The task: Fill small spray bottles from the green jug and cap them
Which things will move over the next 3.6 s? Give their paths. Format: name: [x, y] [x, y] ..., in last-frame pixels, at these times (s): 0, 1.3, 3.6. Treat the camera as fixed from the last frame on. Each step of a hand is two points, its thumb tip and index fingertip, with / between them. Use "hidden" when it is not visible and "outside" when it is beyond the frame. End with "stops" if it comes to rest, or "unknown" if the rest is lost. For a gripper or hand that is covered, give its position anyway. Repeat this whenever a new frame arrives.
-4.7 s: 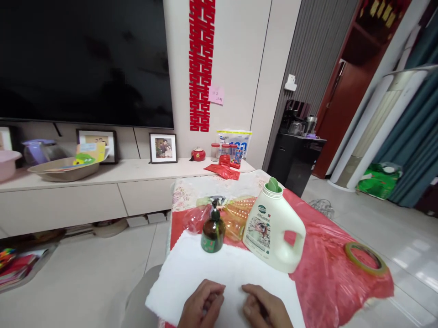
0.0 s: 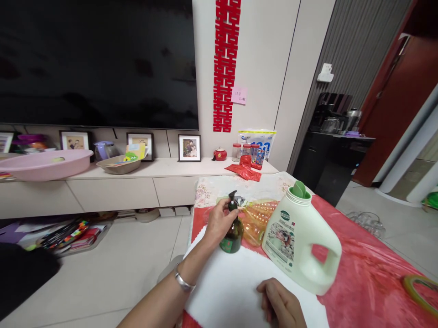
dark green round bottle: [232, 235] [232, 235] [265, 275]
black pump cap with tube: [233, 201] hidden [210, 246]
pale green detergent jug: [299, 241] [299, 241] [361, 247]
left hand: [237, 210]/[234, 201] [226, 244]/[216, 223] [263, 294]/[253, 251]
right hand: [266, 281]/[257, 297] [270, 281]/[262, 293] [422, 256]/[419, 251]

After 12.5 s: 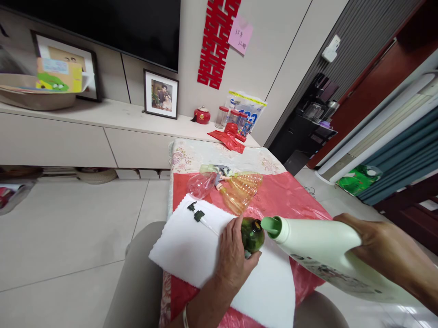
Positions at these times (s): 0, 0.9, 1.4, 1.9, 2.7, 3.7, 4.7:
dark green round bottle: [251, 236] [250, 236] [250, 236] [250, 238] [189, 234] [234, 237] [235, 242]
black pump cap with tube: [197, 213] [197, 213] [197, 213] [197, 213] hidden [305, 214] [249, 222]
pale green detergent jug: [332, 255] [310, 217] [294, 211] stops
left hand: [251, 250]/[243, 217] [251, 248]/[238, 214] [251, 249]/[238, 215] [251, 253]/[238, 218] [208, 240]/[158, 206] [236, 250]/[220, 214] [235, 255]/[225, 222]
right hand: [357, 250]/[333, 234] [327, 221]/[329, 220] [307, 219]/[308, 215] unknown

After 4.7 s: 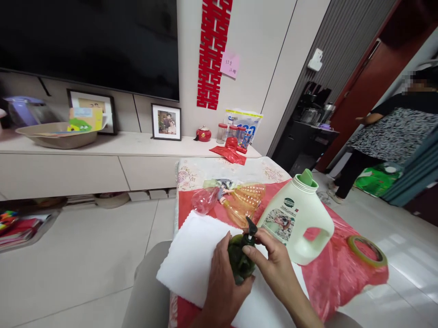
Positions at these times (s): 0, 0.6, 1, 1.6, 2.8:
black pump cap with tube: [250, 234] [252, 236] [251, 237] [253, 238] [253, 242]
right hand: [244, 245]/[244, 240] [245, 249]/[242, 239] [242, 251]/[250, 245] [240, 256]/[242, 233] [236, 283]/[252, 227]

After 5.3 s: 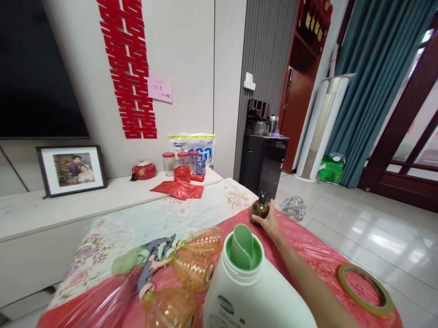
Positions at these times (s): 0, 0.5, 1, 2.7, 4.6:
dark green round bottle: [260, 210] [262, 216] [266, 226] hidden hidden
black pump cap with tube: [263, 197] [264, 201] [265, 208] hidden hidden
clear pink spray bottle: [103, 302] [103, 302] [111, 304] outside outside
grey trigger spray head: [147, 266] [147, 266] [147, 267] [136, 287] outside
right hand: [260, 206]/[264, 200] [308, 260]/[299, 249] [314, 302]/[295, 279] outside outside/[334, 299]

